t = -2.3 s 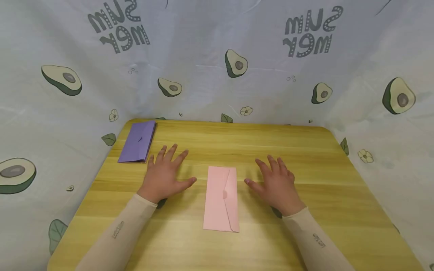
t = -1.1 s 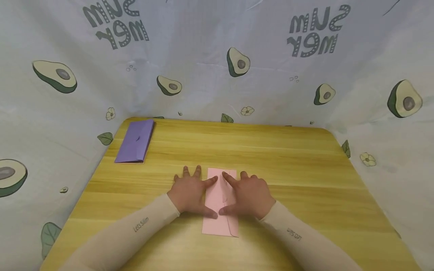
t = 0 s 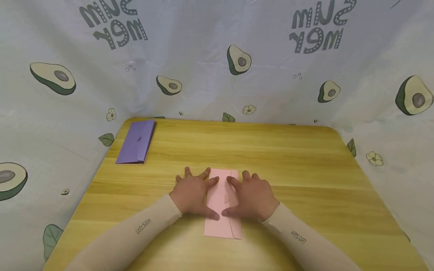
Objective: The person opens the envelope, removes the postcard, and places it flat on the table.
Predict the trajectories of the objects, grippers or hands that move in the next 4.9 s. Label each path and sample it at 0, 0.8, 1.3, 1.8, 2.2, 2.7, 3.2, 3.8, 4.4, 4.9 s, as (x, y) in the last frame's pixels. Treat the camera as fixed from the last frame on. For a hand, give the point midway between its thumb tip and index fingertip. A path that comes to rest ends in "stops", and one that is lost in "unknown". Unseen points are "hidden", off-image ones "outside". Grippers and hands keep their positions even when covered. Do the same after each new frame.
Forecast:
left hand: (227, 198) (226, 197) (226, 198) (226, 198) (227, 199) (227, 200) (227, 200) (228, 200) (228, 200) (248, 204)
right hand: (234, 196) (236, 194) (239, 192) (249, 194) (254, 199) (254, 201) (255, 206) stops

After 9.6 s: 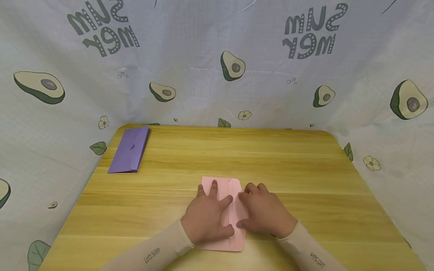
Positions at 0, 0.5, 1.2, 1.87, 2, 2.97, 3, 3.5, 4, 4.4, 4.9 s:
pink envelope: (216, 212) (216, 212) (216, 211) (216, 211) (216, 212) (216, 212) (216, 212) (216, 212) (211, 209) (206, 205) (195, 198)
red postcard: hidden hidden hidden (231, 219) (232, 219) (237, 213) (237, 213) (238, 210) (238, 204) (242, 196) (242, 195)
left hand: (239, 212) (240, 210) (240, 209) (239, 210) (239, 210) (240, 209) (240, 209) (239, 211) (234, 206) (227, 201) (213, 196)
right hand: (247, 213) (247, 211) (246, 210) (243, 199) (243, 199) (249, 202) (249, 202) (249, 198) (252, 193) (257, 186) (253, 194)

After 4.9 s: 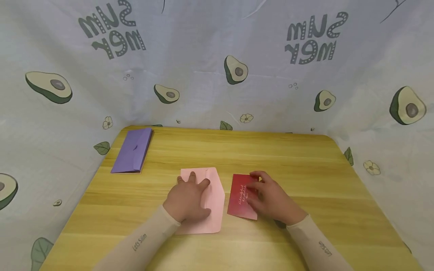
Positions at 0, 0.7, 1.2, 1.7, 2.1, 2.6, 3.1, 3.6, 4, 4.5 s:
pink envelope: (197, 199) (193, 197) (188, 192) (180, 184) (174, 177) (168, 162) (161, 151) (159, 147) stops
red postcard: (243, 196) (238, 198) (236, 197) (228, 190) (218, 183) (205, 172) (195, 159) (191, 149) stops
left hand: (215, 197) (209, 199) (206, 196) (194, 195) (190, 188) (183, 183) (178, 176) stops
right hand: (255, 196) (246, 205) (244, 205) (238, 199) (229, 192) (216, 181) (205, 170) (197, 160) stops

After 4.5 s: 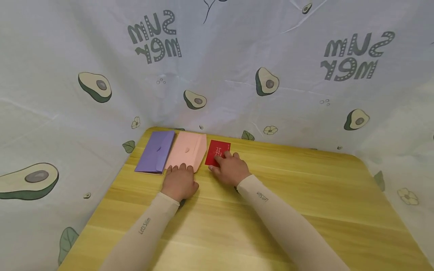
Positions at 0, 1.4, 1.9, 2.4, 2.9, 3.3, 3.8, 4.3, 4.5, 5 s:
purple envelope: (155, 151) (155, 151) (158, 151) (158, 151) (157, 151) (160, 150) (190, 152) (224, 170) (230, 174) (236, 184)
left hand: (200, 180) (162, 151) (164, 157) (164, 158) (162, 156) (166, 154) (194, 157) (226, 175) (233, 181) (241, 190)
right hand: (220, 164) (249, 207) (248, 206) (246, 203) (246, 203) (246, 203) (247, 199) (258, 179) stops

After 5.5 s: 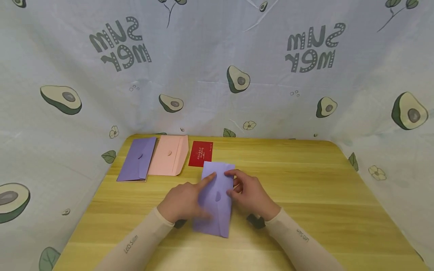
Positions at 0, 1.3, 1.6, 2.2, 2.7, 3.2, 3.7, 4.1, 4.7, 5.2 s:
purple envelope: (215, 198) (212, 217) stops
left hand: (221, 195) (221, 217) (222, 217) (222, 216) (221, 216) (221, 217) (221, 217) (221, 216) (222, 217) (232, 217)
right hand: (234, 185) (231, 201) (229, 199) (223, 213) (219, 215) (221, 215) (223, 212) (234, 209) (243, 210) (244, 212)

